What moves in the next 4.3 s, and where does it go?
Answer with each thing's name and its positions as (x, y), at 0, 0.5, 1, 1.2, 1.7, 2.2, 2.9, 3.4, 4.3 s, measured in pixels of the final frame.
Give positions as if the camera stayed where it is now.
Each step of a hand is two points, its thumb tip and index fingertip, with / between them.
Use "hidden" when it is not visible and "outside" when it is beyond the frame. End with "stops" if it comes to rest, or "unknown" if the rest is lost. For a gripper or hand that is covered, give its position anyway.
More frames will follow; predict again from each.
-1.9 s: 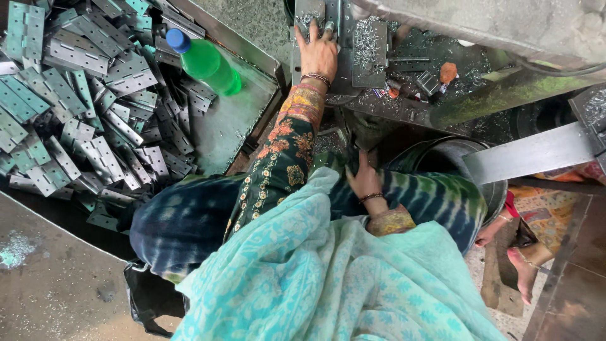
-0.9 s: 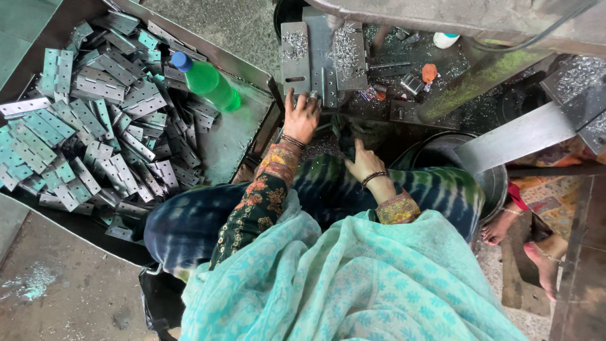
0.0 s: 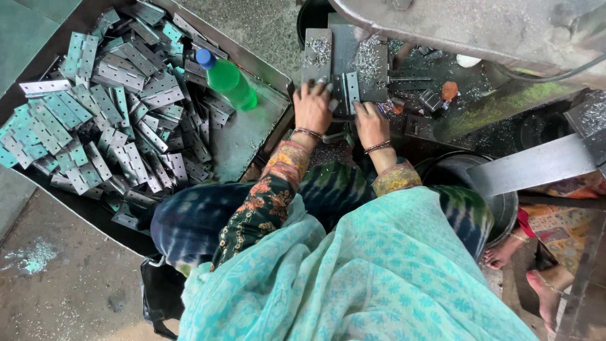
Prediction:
bent metal lever with dark wrapped grip: (350, 142) (354, 150) (358, 147) (360, 162) (359, 157) (360, 160) (354, 140) (362, 145) (353, 139)
steel hinge: (346, 93) (340, 74) (344, 58) (348, 58) (346, 42) (344, 38) hidden hidden hidden
left hand: (333, 101)/(329, 85) (340, 98)/(336, 96) (339, 89)/(341, 75) (339, 85)/(340, 72) (335, 72)/(336, 62) (342, 66)/(342, 55) (231, 129)/(208, 122) (236, 121)/(218, 123) (254, 133)/(236, 130)
right hand: (357, 117)/(355, 100) (356, 175)/(368, 148) (360, 177)/(372, 152) (355, 179)/(368, 154) (355, 176)/(368, 151) (357, 176)/(370, 156) (360, 168)/(373, 143) (365, 170)/(378, 145) (357, 166)/(368, 141)

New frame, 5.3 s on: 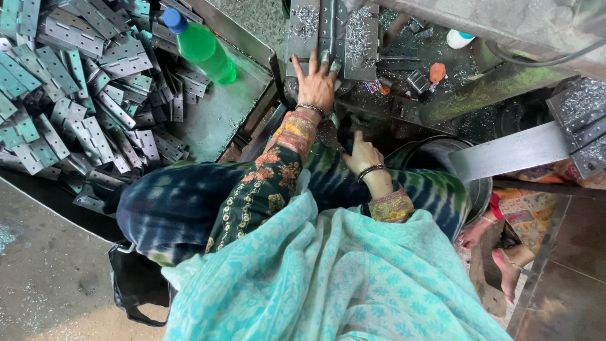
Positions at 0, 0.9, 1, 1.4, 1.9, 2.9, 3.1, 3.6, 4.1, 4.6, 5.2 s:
steel hinge: (331, 40) (335, 30) (339, 29) (334, 19) (338, 7) (329, 77) (342, 93) (330, 66) (331, 53) (335, 44) (333, 25)
left hand: (333, 81)/(335, 68) (325, 65)/(328, 49) (325, 65)/(328, 49) (326, 48)/(328, 35) (332, 35)/(331, 27) (320, 101)/(323, 86) (321, 91)/(322, 79) (325, 79)/(321, 58) (327, 77)/(326, 69) (329, 70)/(330, 56) (326, 46)/(328, 34)
right hand: (343, 155)/(360, 131) (336, 159)/(353, 136) (336, 159)/(352, 138) (335, 157)/(352, 136) (339, 158)/(355, 137) (341, 157)/(356, 134) (351, 121)/(368, 100) (340, 98)/(338, 76) (342, 161)/(357, 137) (343, 159)/(359, 140) (339, 154)/(354, 136)

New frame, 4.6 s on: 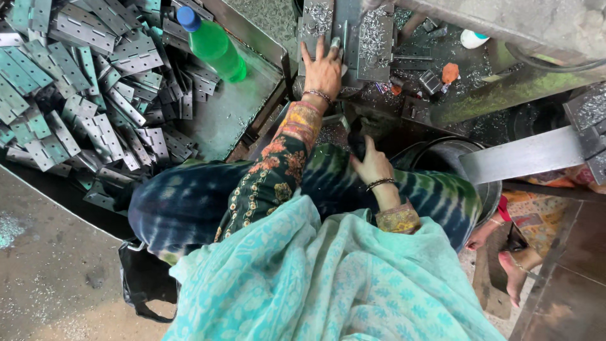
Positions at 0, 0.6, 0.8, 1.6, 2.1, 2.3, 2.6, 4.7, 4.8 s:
green plastic bottle with blue cap: (214, 47) (214, 47) (214, 47) (214, 47) (214, 47) (214, 47) (211, 46) (197, 37) (197, 37)
bent metal lever with dark wrapped grip: (354, 133) (349, 143) (350, 142) (348, 135) (339, 132) (338, 131) (335, 131) (340, 121) (340, 119)
steel hinge: (345, 41) (343, 21) (344, 17) hidden hidden hidden hidden hidden hidden
left hand: (338, 69)/(339, 53) (335, 44)/(336, 30) (334, 43)/(334, 31) (318, 99)/(317, 81) (228, 101)/(207, 87) (231, 83)/(197, 78) (240, 65)/(205, 59) unknown
right hand: (351, 159)/(367, 139) (347, 154)/(362, 136) (346, 155)/(362, 137) (354, 152)/(371, 133) (353, 147)/(369, 124) (355, 147)/(369, 125) (356, 147)/(370, 124) (361, 138)/(375, 115) (361, 138)/(374, 116)

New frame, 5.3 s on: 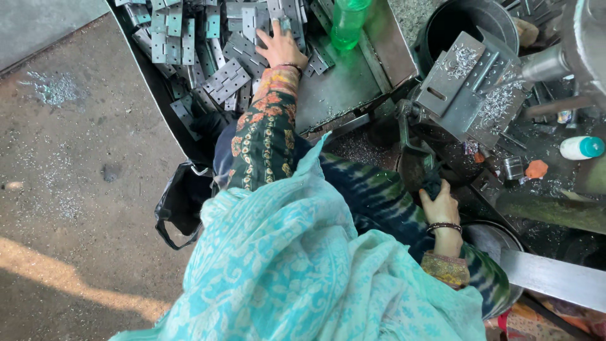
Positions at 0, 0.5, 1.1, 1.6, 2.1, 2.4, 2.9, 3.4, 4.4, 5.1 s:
bent metal lever with dark wrapped grip: (430, 170) (429, 168) (432, 167) (431, 169) (432, 174) (435, 170) (431, 171) (424, 175) (446, 164) (426, 165)
left hand: (300, 56)/(286, 32) (305, 60)/(303, 46) (267, 41)/(258, 11) (305, 71)/(308, 49) (279, 33)/(252, 20) (275, 24)/(246, 17) (317, 63)/(296, 51) (319, 83)/(325, 73) (366, 73)/(378, 65) (343, 61)/(354, 53)
right hand: (421, 190)/(445, 178) (420, 191)/(444, 178) (423, 190)/(447, 176) (421, 191)/(444, 179) (423, 195)/(447, 183) (425, 192)/(448, 180) (421, 194)/(444, 182) (413, 195)/(436, 185) (431, 187)/(452, 180) (411, 187)/(428, 183)

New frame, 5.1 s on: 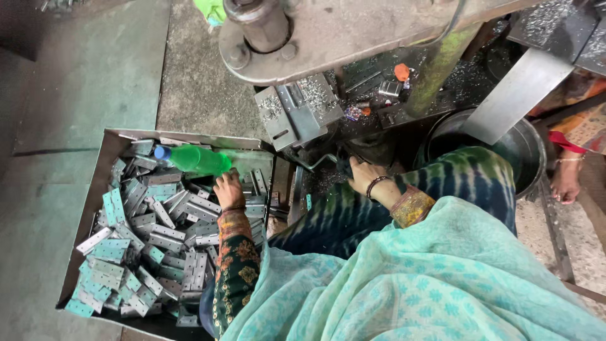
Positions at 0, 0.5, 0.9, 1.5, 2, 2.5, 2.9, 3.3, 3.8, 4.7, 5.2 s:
bent metal lever with dark wrapped grip: (338, 160) (345, 161) (338, 162) (337, 166) (337, 169) (345, 176) (343, 173) (351, 174) stops
steel hinge: hidden hidden (276, 162) (303, 125) (302, 123) (299, 117) (298, 114) (299, 114) (295, 109) (297, 108) (291, 98)
left hand: (234, 182)/(234, 172) (239, 181)/(235, 173) (268, 164)/(259, 157) (314, 144)/(311, 127) (308, 147)/(314, 138) (306, 139)/(311, 129) (303, 135)/(299, 127) (301, 131)/(300, 119) (294, 125)/(294, 114) (300, 115)/(294, 106) (292, 111)/(290, 104)
right hand: (350, 181)/(356, 163) (357, 180)/(360, 161) (351, 184)/(355, 164) (350, 190)/(355, 164) (350, 190)/(353, 163) (358, 197)/(360, 171) (356, 194)/(360, 168) (361, 192)/(365, 170) (361, 207)/(362, 184) (361, 194)/(367, 173) (363, 191)/(367, 169)

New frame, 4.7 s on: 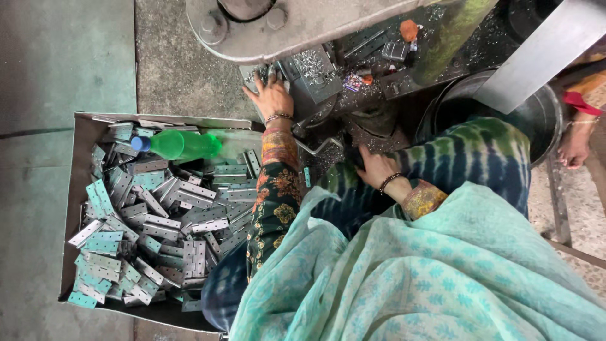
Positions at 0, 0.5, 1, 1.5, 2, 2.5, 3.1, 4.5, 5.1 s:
bent metal lever with dark wrapped grip: (345, 148) (345, 143) (340, 135) (337, 133) (335, 145) (340, 147) (346, 149) stops
steel hinge: (281, 76) (274, 65) (281, 70) (303, 106) (316, 103) (291, 101) (293, 91) (286, 75) (287, 76)
left hand: (285, 84)/(278, 73) (276, 80)/(273, 72) (298, 92)/(286, 83) (302, 127)/(300, 112) (298, 121)/(292, 110) (298, 128)/(291, 116) (301, 118)/(296, 111) (287, 105)/(287, 92) (293, 97)/(286, 88)
right hand: (357, 169)/(362, 146) (358, 165)/(362, 141) (355, 157)/(360, 134) (347, 148)/(357, 129) (337, 109)/(337, 95) (314, 128)/(299, 114) (361, 176)/(361, 147) stops

